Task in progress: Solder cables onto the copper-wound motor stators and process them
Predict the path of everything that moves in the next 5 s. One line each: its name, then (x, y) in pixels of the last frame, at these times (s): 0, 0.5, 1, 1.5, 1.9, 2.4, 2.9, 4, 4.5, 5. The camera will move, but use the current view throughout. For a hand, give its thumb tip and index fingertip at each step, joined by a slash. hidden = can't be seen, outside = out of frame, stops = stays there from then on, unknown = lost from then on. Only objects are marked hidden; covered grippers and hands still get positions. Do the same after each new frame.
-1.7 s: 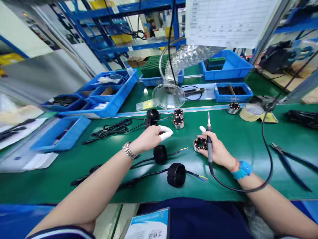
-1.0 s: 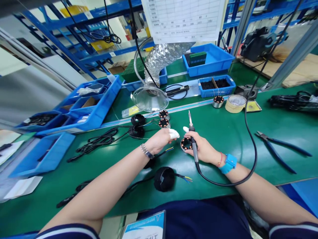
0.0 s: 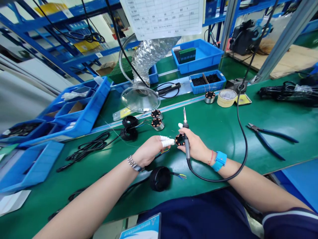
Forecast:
soldering iron: (187, 141) (187, 142) (190, 141) (166, 159) (167, 158) (162, 152) (166, 152) (177, 148) (177, 147) (176, 159)
copper-wound motor stator: (180, 140) (180, 140) (177, 143) hidden hidden hidden (156, 154) hidden hidden hidden
black cable with round cap: (152, 158) (153, 162) (146, 156) (152, 156) (144, 157) (151, 159) (148, 168) (154, 169) stops
left hand: (176, 140)/(170, 147) (175, 143)/(173, 146) (151, 156)/(149, 155) (152, 156)/(148, 158) (124, 161)/(129, 152) (150, 162)/(148, 153) (147, 152)/(149, 160) (155, 154)/(160, 151) (157, 155)/(161, 151) (153, 152)/(158, 154)
right hand: (180, 148)/(178, 131) (180, 148)/(178, 132) (179, 145)/(180, 130) (157, 156)/(151, 150) (160, 153)/(152, 147) (150, 151)/(148, 139) (157, 151)/(151, 143) (156, 151)/(163, 137) (155, 152)/(162, 137) (157, 158)/(162, 144)

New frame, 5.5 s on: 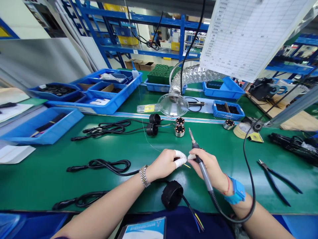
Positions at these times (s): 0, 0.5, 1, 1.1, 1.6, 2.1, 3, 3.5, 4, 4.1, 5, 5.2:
soldering iron: (203, 167) (207, 160) (212, 157) (212, 160) (231, 161) (230, 154) (227, 153) (227, 152) (227, 152) (227, 153) (231, 152) (231, 154)
copper-wound motor stator: hidden hidden (199, 156) (197, 158) (192, 165) stops
black cable with round cap: (166, 175) (168, 169) (168, 163) (169, 162) (173, 166) stops
left hand: (186, 161)/(186, 165) (186, 157)/(185, 161) (186, 149)/(183, 152) (186, 148)/(184, 151) (187, 154)/(184, 156) stops
right hand: (191, 161)/(188, 155) (189, 156)/(193, 147) (204, 162)/(205, 148) (201, 164)/(201, 151) (214, 157)/(211, 149) (213, 153)/(209, 152) (211, 152)/(208, 151) (211, 152)/(208, 151) (211, 152)/(208, 151) (211, 152)/(208, 151) (216, 151)/(212, 148) (212, 153)/(212, 147)

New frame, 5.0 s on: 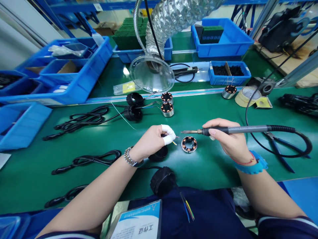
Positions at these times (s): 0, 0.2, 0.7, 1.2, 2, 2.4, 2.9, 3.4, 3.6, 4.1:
soldering iron: (231, 130) (231, 133) (231, 134) (226, 138) (202, 148) (205, 146) (201, 146) (197, 145) (193, 146) (195, 145)
black cable with round cap: (158, 153) (159, 153) (159, 154) (159, 154) (155, 158) (156, 163) (156, 161) (155, 158) stops
left hand: (176, 138)/(173, 141) (176, 138)/(173, 141) (176, 138)/(173, 141) (176, 138)/(173, 141) (160, 141)/(164, 141) (174, 147)/(176, 147) (174, 144)/(177, 145) (173, 143)/(173, 148) stops
right hand: (209, 130)/(204, 127) (205, 135)/(204, 125) (205, 133)/(204, 123) (205, 133)/(203, 123) (184, 143)/(184, 133) (181, 145)/(186, 132) (179, 143)/(184, 130) (179, 143)/(179, 129) (178, 144)/(175, 133) (180, 146)/(177, 133)

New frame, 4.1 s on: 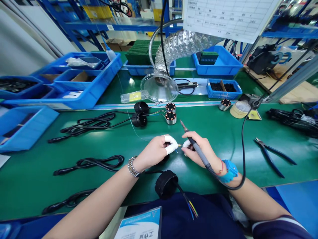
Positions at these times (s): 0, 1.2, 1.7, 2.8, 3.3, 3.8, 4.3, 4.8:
soldering iron: (198, 149) (227, 155) (225, 154) (230, 154) (207, 159) (197, 147) (195, 153) (203, 151)
black cable with round cap: (163, 158) (160, 160) (160, 160) (162, 160) (162, 160) (161, 162) (160, 165) (164, 163)
right hand: (184, 149)/(182, 138) (207, 153)/(202, 150) (206, 154)/(201, 151) (212, 149)/(207, 142) (194, 156)/(190, 148) (188, 147)/(184, 135) (185, 149)/(182, 140) (186, 150)/(189, 135)

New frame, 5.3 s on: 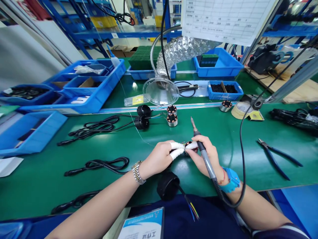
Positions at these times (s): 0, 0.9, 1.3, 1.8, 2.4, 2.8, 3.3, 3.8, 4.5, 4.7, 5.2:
soldering iron: (204, 153) (230, 159) (231, 158) (230, 158) (231, 158) (233, 159) (248, 147) (233, 149) (214, 152) (215, 150) (202, 156)
copper-wound motor stator: (189, 151) (189, 151) (189, 151) (189, 151) (189, 151) (189, 151) (189, 151) (189, 151) (197, 161) (196, 160) (193, 152)
black cable with round cap: (165, 164) (163, 161) (162, 160) (162, 161) (163, 160) (163, 160) (162, 160) (166, 159) (153, 160) (149, 161) (157, 164)
left hand: (183, 150)/(186, 151) (181, 149)/(181, 153) (181, 149)/(181, 153) (182, 149)/(181, 153) (182, 148)/(181, 152) (182, 148)/(181, 153) (183, 148)/(181, 152) (178, 139)/(179, 140) (172, 145)/(170, 149) (170, 145)/(166, 151) (173, 149)/(170, 155)
right hand: (189, 151)/(191, 140) (210, 154)/(205, 147) (212, 156)/(207, 152) (210, 156)/(204, 152) (212, 157)/(206, 153) (214, 157)/(208, 152) (229, 145)/(224, 140) unknown

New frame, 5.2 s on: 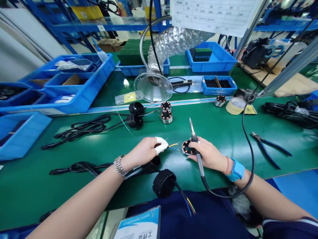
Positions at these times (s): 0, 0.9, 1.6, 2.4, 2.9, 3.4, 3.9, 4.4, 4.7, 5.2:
soldering iron: (197, 151) (191, 139) (193, 139) (193, 139) (192, 145) (193, 143) (194, 143) (195, 144) (195, 143) (194, 148)
black cable with round cap: (152, 163) (158, 161) (159, 160) (159, 161) (158, 161) (159, 162) stops
left hand: (167, 146)/(165, 152) (178, 143)/(176, 147) (178, 142)/(178, 144) (179, 142)/(180, 142) (174, 146)/(172, 147) (178, 144)/(177, 147) (179, 144)/(177, 148) (181, 143)/(179, 148) (181, 144)/(179, 148) (177, 149)/(180, 146)
right hand: (190, 156)/(187, 148) (184, 141)/(183, 130) (185, 141)/(184, 130) (185, 139)/(183, 129) (187, 148)/(183, 138) (187, 145)/(185, 135) (187, 145)/(185, 135) (186, 145)/(186, 133) (187, 144)/(186, 134) (188, 150)/(185, 140)

